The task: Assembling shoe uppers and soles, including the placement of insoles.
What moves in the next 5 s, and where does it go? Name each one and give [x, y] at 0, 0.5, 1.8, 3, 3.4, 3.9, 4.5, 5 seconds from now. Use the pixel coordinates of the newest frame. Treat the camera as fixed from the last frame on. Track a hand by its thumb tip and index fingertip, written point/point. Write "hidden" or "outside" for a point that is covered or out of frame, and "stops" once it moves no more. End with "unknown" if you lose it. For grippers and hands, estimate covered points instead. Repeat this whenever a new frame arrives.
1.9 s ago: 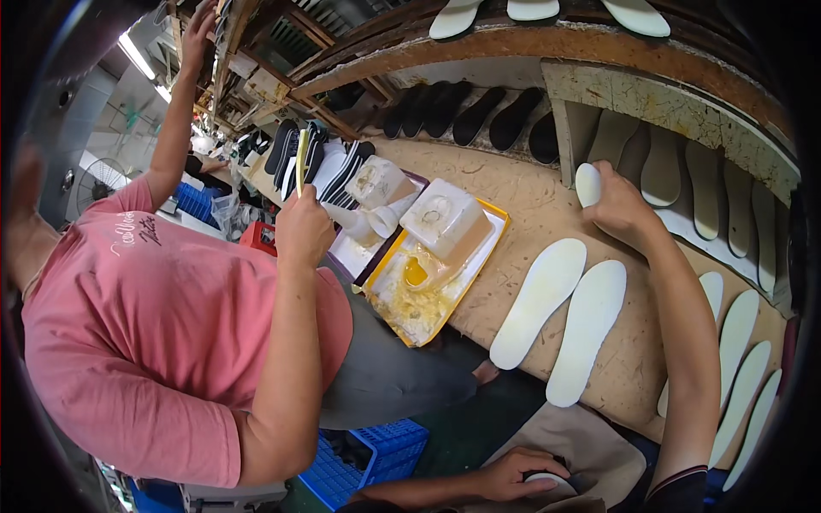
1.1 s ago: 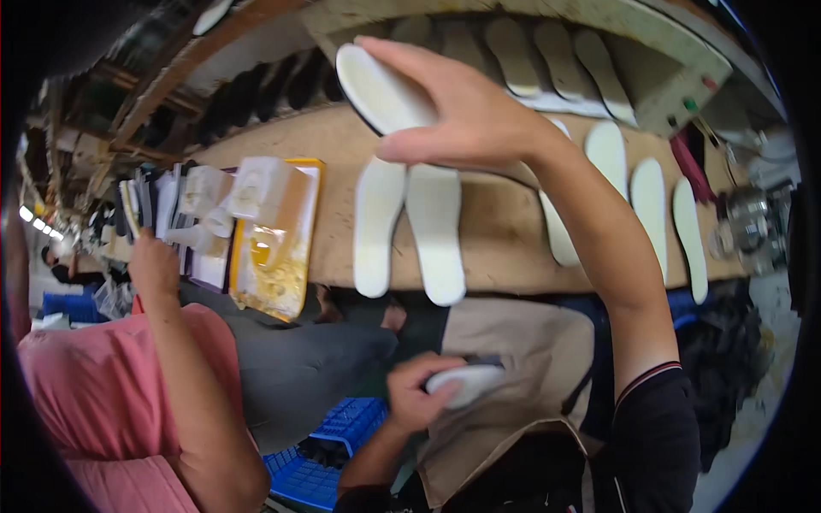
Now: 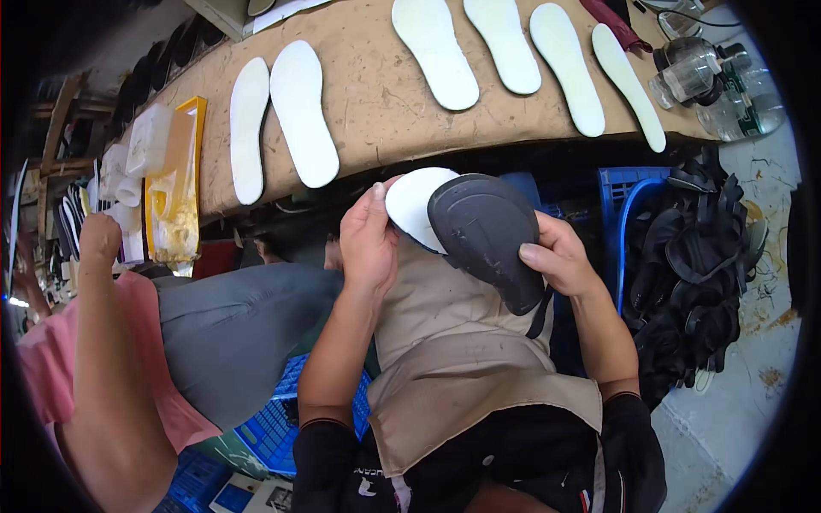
black strapped sandal upper with white underside: [430, 215] [435, 226] [455, 260] [429, 258] [412, 247] [457, 240] [430, 249] [460, 238]
black sole with white inner face: [490, 239] [464, 236] [451, 298] [473, 270] [454, 255] [499, 245] [478, 252] [546, 262]
left hand: [377, 187]/[403, 175] [386, 199]/[414, 189] [427, 312]/[450, 250] [376, 216]/[407, 205] [367, 210]/[393, 194] [464, 296]/[468, 284] [441, 280]/[440, 268] [397, 179]/[421, 172]
right hand: [518, 253]/[501, 234] [487, 237]/[485, 232] [471, 294]/[490, 288] [478, 270]/[468, 225] [462, 263]/[451, 203] [534, 285]/[526, 302] [491, 294]/[484, 278] [546, 262]/[544, 230]

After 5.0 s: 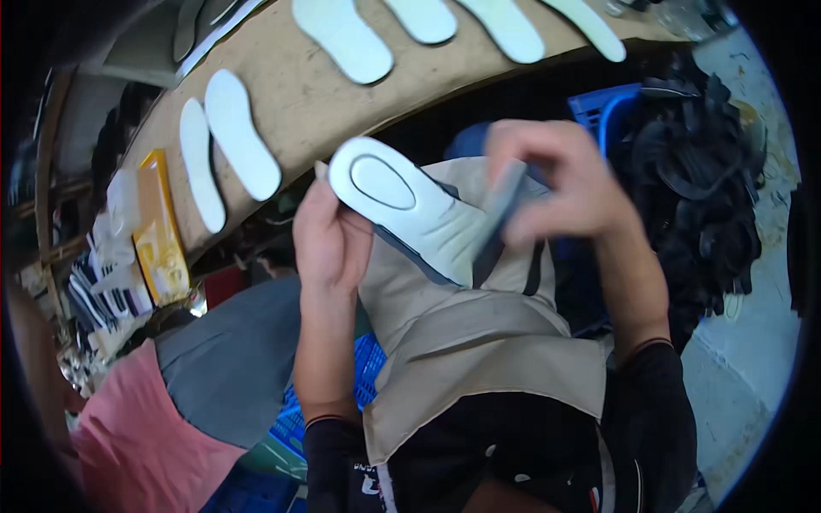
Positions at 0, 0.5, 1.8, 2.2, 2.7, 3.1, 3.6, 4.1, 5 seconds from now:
black strapped sandal upper with white underside: [410, 215] [388, 238] [390, 231] [414, 243] [444, 230] [445, 218] [475, 213] [476, 217] [605, 215]
black sole with white inner face: [498, 224] [424, 230] [412, 214] [438, 225] [469, 212] [473, 204] [502, 208] [504, 217] [622, 214]
left hand: [332, 174]/[354, 160] [340, 205]/[359, 187] [329, 194]/[351, 176] [350, 200]/[376, 189] [425, 188]/[434, 170] [442, 183]/[442, 164] [456, 227]/[455, 238] [467, 238]/[479, 252] [594, 297]/[584, 277]
right hand: [499, 224]/[487, 189] [427, 231]/[409, 189] [415, 215]/[394, 162] [448, 232]/[424, 176] [471, 202]/[455, 158] [472, 194]/[467, 141] [503, 208]/[499, 153] [504, 225]/[503, 161] [616, 234]/[619, 175]

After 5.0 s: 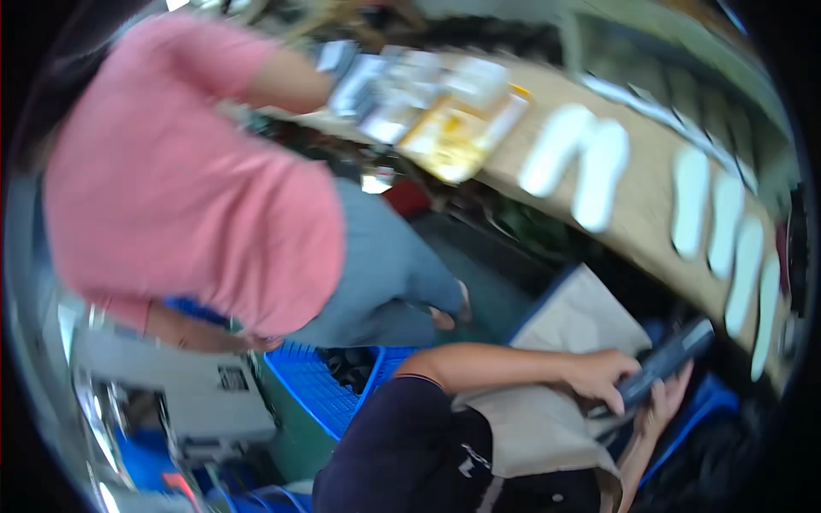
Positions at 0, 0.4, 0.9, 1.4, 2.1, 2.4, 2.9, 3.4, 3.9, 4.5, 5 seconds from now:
black strapped sandal upper with white underside: [661, 363] [597, 213] [521, 208] [530, 263] [535, 270] [526, 288] [563, 297] [558, 306] [539, 306] [513, 233] [509, 264]
black sole with white inner face: [671, 369] [626, 226] [522, 244] hidden hidden hidden [584, 319] [585, 322] [562, 325] [536, 247] [486, 250]
left hand: [618, 411]/[620, 394] [578, 296]/[563, 282] [414, 187]/[426, 194] [430, 227]/[438, 229] [465, 279]/[483, 256] [501, 269]/[533, 242] [520, 268]/[543, 257] [533, 273]/[547, 271] [532, 235]/[539, 237] [490, 227]/[493, 207] [484, 239]/[484, 214]
right hand: [656, 384]/[682, 351] [630, 242]/[656, 168] [531, 253]/[539, 227] [520, 315]/[493, 326] [521, 324]/[496, 333] [520, 335]/[495, 341] [606, 260]/[568, 229] [604, 257]/[568, 234] [582, 257]/[554, 242] [576, 243]/[563, 218] [576, 266]/[575, 236]

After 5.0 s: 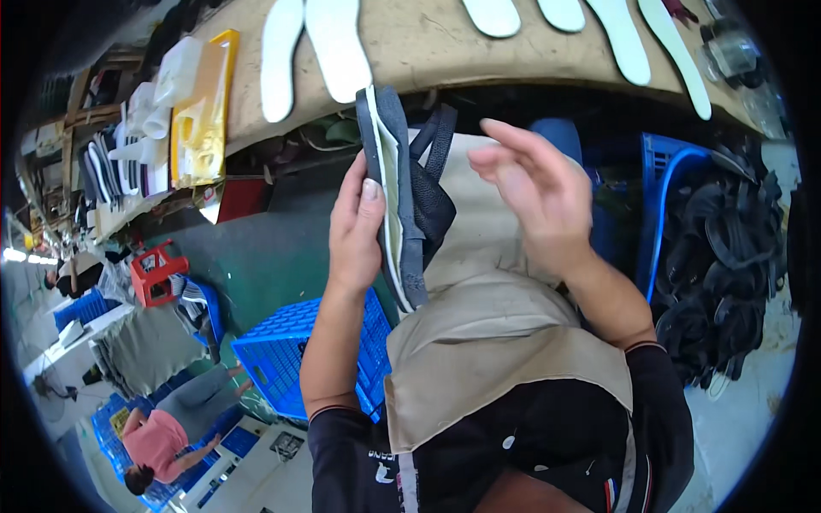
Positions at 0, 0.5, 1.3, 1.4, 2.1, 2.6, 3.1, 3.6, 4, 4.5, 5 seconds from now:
black strapped sandal upper with white underside: [417, 199] [425, 215] [420, 208] [420, 207] [425, 210] [429, 202] [424, 179] [453, 165] [468, 191] [497, 175] [478, 175]
black sole with white inner face: [381, 199] [398, 212] [399, 210] [398, 209] [402, 212] [408, 205] [393, 179] [442, 126] [461, 153] hidden hidden
left hand: [370, 192]/[359, 157] [381, 193]/[384, 167] [379, 190]/[383, 167] [376, 191]/[383, 168] [394, 187]/[386, 174] [399, 180]/[391, 169] [382, 162]/[394, 140] [423, 163]/[409, 119] [426, 161]/[417, 137] [453, 96]/[468, 114] [441, 102]/[454, 106]
right hand: [497, 175]/[477, 135] [419, 188]/[413, 174] [424, 208]/[413, 186] [424, 215]/[411, 191] [429, 246]/[422, 175] [428, 239]/[415, 173] [471, 144]/[456, 129] [471, 130]/[462, 104] [486, 147]/[480, 138] [505, 96]/[509, 125] [464, 84]/[490, 118]

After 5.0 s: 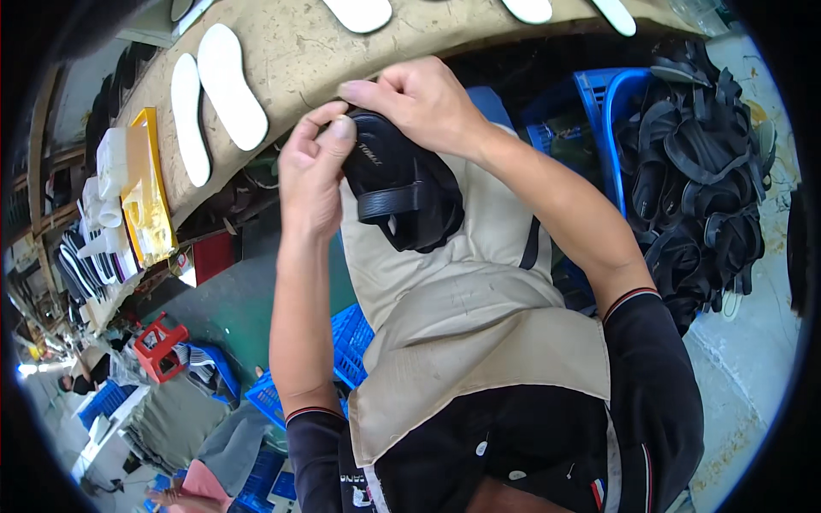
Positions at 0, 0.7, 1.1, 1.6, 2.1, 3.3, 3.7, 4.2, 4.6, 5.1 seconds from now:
black strapped sandal upper with white underside: [400, 182] [395, 177] [398, 171] [427, 171] [434, 161] [502, 190] [509, 191] [485, 182] [470, 187] [418, 234]
left hand: [337, 120]/[355, 118] [323, 121]/[341, 120] [324, 119]/[345, 119] [378, 78]/[392, 121] [401, 99]/[410, 144] [472, 185]/[477, 182] [478, 188]/[480, 170] [443, 205]/[445, 173] [438, 186]/[439, 158] [346, 186]/[356, 189]
right hand: [355, 92]/[396, 117] [361, 90]/[403, 138] [358, 91]/[378, 134] [402, 134]/[407, 132] [429, 140]/[429, 133] [516, 151]/[503, 152] [523, 175]/[500, 167] [477, 166]/[480, 160] [455, 178]/[460, 171] [387, 230]/[411, 204]

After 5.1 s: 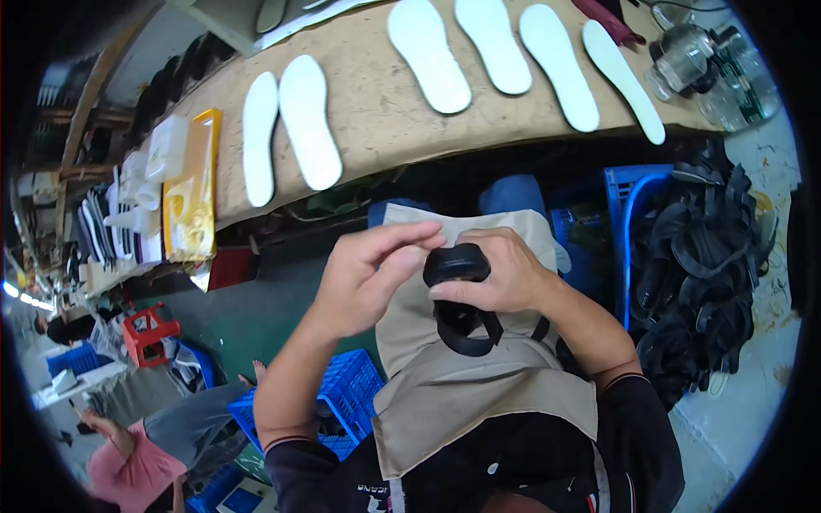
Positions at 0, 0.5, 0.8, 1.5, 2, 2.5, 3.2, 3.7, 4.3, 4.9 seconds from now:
black strapped sandal upper with white underside: [462, 295] [462, 310] [459, 319] [461, 315] [449, 244] [413, 272] [401, 256] [400, 263] [395, 276] [385, 319]
black sole with white inner face: hidden hidden hidden hidden [451, 227] [404, 243] hidden hidden hidden hidden
left hand: [421, 247]/[426, 251] [431, 255]/[430, 261] [438, 264]/[420, 276] [437, 282]/[415, 271] [402, 329]/[393, 335] [377, 234]/[368, 209] [354, 205]/[368, 211] [358, 216]/[371, 215] [328, 244]/[355, 237] [291, 301]/[332, 281]
right hand: [440, 288]/[460, 271] [446, 308]/[456, 291] [445, 310]/[451, 289] [439, 294]/[441, 282] [476, 153]/[462, 121] [401, 220]/[388, 184] [388, 185]/[400, 206] [363, 185]/[406, 206] [351, 213]/[397, 235] [359, 268]/[395, 287]

